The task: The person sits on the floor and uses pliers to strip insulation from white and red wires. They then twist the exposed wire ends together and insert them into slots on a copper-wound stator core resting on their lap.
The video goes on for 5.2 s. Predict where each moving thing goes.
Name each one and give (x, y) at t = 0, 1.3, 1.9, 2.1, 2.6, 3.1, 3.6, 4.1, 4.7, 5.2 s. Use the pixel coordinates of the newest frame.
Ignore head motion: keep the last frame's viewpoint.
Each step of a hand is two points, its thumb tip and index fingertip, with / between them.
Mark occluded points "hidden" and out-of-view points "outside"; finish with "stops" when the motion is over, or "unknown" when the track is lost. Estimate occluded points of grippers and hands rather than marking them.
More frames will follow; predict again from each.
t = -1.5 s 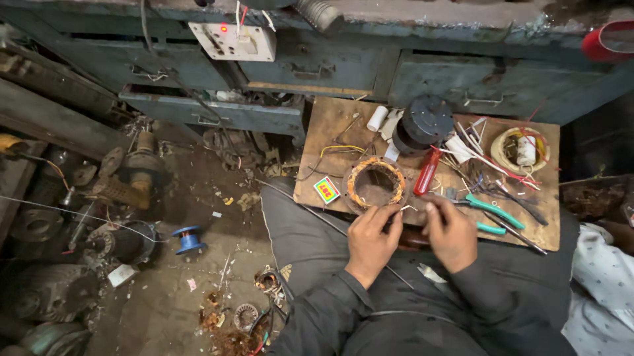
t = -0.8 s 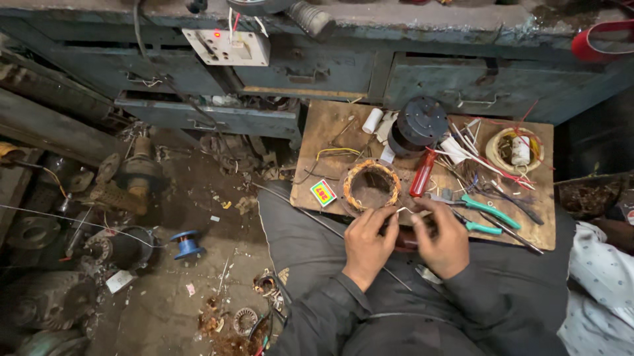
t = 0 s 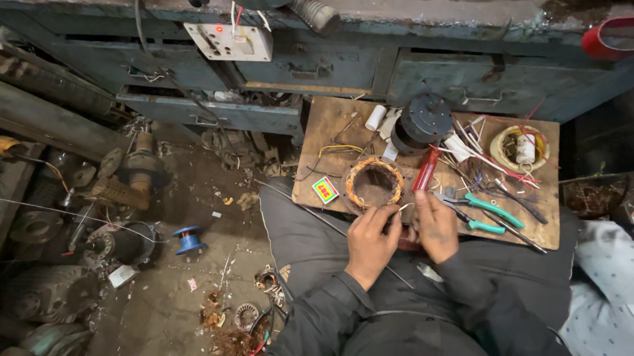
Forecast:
green-handled pliers: (477, 211) (477, 211) (477, 211) (477, 211) (477, 211) (477, 211) (477, 211) (477, 211) (463, 212) (511, 258)
white wire: (405, 206) (451, 271) (448, 265) (447, 264) (460, 259) (468, 253) stops
white wire: (487, 161) (487, 161) (487, 161) (487, 161) (487, 161) (487, 161) (522, 177) (453, 293) (431, 273) (438, 250)
left hand: (398, 215)/(395, 208) (436, 246)/(442, 239) (419, 232)/(427, 224) (418, 230)/(426, 222) (418, 233)/(426, 224) (409, 264)/(404, 241) (405, 268)/(408, 258) (430, 290)/(438, 284) (413, 277)/(424, 273) (422, 261)/(426, 249)
right hand: (419, 193)/(412, 213) (439, 281)/(438, 279) (434, 286)/(446, 294) (434, 286)/(447, 295) (451, 276)/(467, 279) (487, 161)/(491, 154) (512, 165)/(523, 165) (461, 298)/(464, 288) (460, 224)/(473, 214) (492, 266)/(491, 253)

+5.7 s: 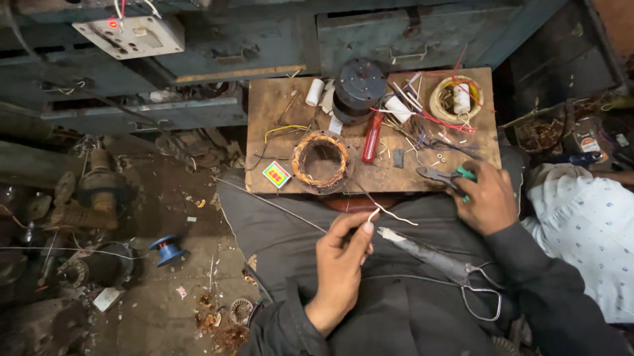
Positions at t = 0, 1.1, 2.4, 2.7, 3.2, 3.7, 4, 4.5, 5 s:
green-handled pliers: (451, 180) (419, 218) (416, 241) (419, 242) (431, 266) (449, 244) (426, 244) (431, 241) (435, 266)
white wire: (373, 215) (376, 215) (372, 237) (372, 240) (374, 242) (390, 234) (346, 217) (367, 217) (377, 221)
left hand: (370, 228)/(374, 218) (383, 227)/(381, 215) (380, 245)/(375, 244) (378, 249)/(379, 245) (381, 248)/(384, 251) (377, 267)/(395, 278) (370, 244)/(387, 217) (385, 237)/(390, 219) (388, 237)/(401, 234)
right hand: (450, 194)/(454, 182) (444, 249)/(426, 219) (429, 259)/(419, 238) (433, 261)/(425, 240) (436, 286)/(415, 277) (450, 263)/(433, 238) (432, 260)/(424, 240) (439, 262)/(436, 236) (433, 282)/(417, 269)

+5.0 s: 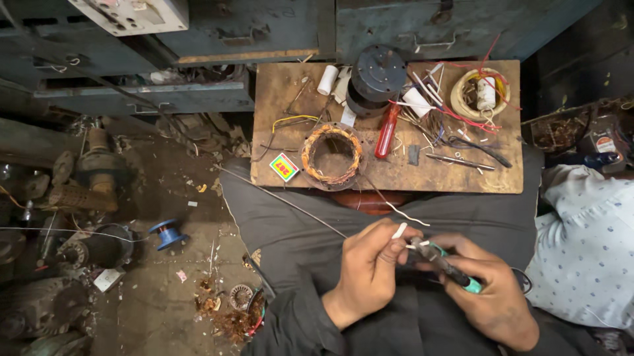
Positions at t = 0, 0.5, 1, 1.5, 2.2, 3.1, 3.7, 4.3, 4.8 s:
green-handled pliers: (446, 266) (451, 179) (428, 159) stops
white wire: (400, 231) (370, 228) (306, 231) (326, 231) (367, 250) (363, 272) (335, 217) (305, 214) (334, 195)
left hand: (401, 237)/(414, 233) (374, 244)/(389, 228) (331, 233)/(329, 226) (351, 233)/(348, 220) (362, 276)/(364, 258) (359, 295)/(358, 264) (329, 228)/(325, 220) (301, 201)/(306, 199) (326, 203)/(331, 198)
right hand: (441, 281)/(425, 267) (451, 198)/(452, 184) (418, 181)/(425, 156) (378, 238)/(379, 215) (412, 242)/(414, 234) (382, 274)/(386, 267) (351, 202)/(351, 197) (319, 180)/(320, 171) (346, 191)/(343, 182)

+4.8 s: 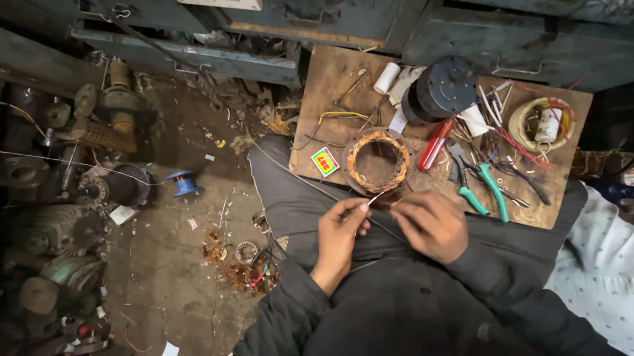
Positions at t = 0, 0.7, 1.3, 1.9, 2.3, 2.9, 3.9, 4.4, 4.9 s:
right hand: (395, 210)/(395, 203) (382, 203)/(382, 193) (388, 204)/(387, 200) (388, 205)/(387, 195) (388, 205)/(390, 191) (383, 205)/(388, 198) (387, 205)/(389, 191) (388, 204)/(395, 191) (400, 195)/(398, 186)

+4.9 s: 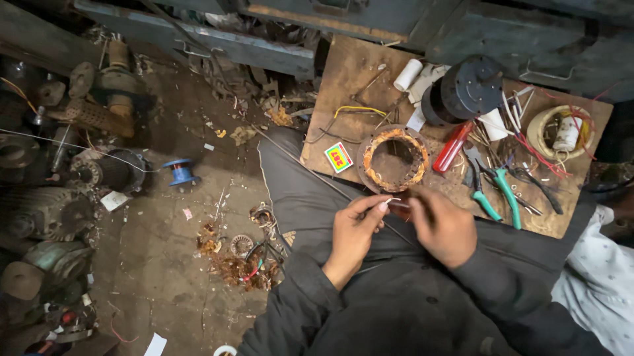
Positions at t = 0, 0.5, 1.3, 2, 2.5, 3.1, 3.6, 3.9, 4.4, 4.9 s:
white wire: (391, 200) (386, 204) (378, 210) (375, 227) (378, 230) outside outside outside outside (458, 355)
left hand: (383, 207)/(388, 198) (383, 207)/(388, 198) (383, 205)/(387, 197) (361, 221)/(363, 209) (357, 217)/(363, 210) (375, 228)/(381, 226) (388, 236)/(394, 237) (386, 231)/(392, 230) (388, 220)/(393, 218) (384, 215)/(389, 212)
right hand: (412, 197)/(410, 187) (414, 195)/(410, 196) (391, 191)/(400, 196) (407, 206)/(413, 204) (393, 223)/(400, 219) (376, 272)/(378, 257) (397, 272)/(407, 268) (404, 278)/(414, 275) (407, 274)/(411, 266) (405, 275)/(412, 269)

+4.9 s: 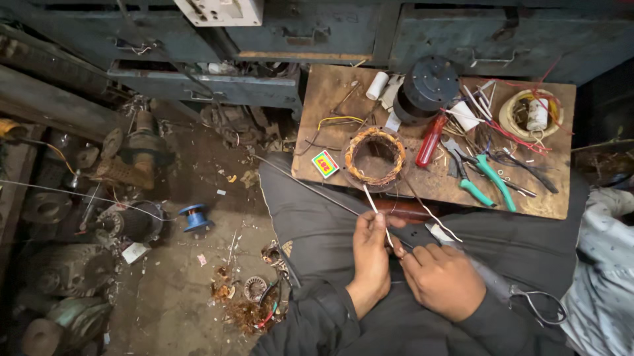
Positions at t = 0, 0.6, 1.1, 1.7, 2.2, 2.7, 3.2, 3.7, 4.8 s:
green-handled pliers: (477, 174) (477, 174) (477, 174) (477, 174) (477, 174) (475, 169) (463, 244) (465, 249) (470, 255)
white wire: (378, 216) (427, 220) stops
red wire: (517, 140) (517, 140) (495, 114) (421, 208) (388, 237) (404, 238) (422, 218) (439, 240) (441, 259)
left hand: (378, 216)/(383, 215) (362, 244)/(349, 222) (351, 245)/(343, 231) (422, 215)/(442, 208) (371, 224)/(390, 218) (399, 245)/(403, 239) (414, 228)/(415, 218) (426, 246)/(426, 237) (429, 259)/(428, 256)
right hand: (404, 268)/(410, 262) (495, 138)/(501, 129) (500, 123)/(507, 117) (463, 244)/(471, 234) (486, 220)/(503, 205) (469, 188)/(485, 181) (464, 263)/(460, 243) (478, 276)/(472, 248) (489, 277)/(485, 253)

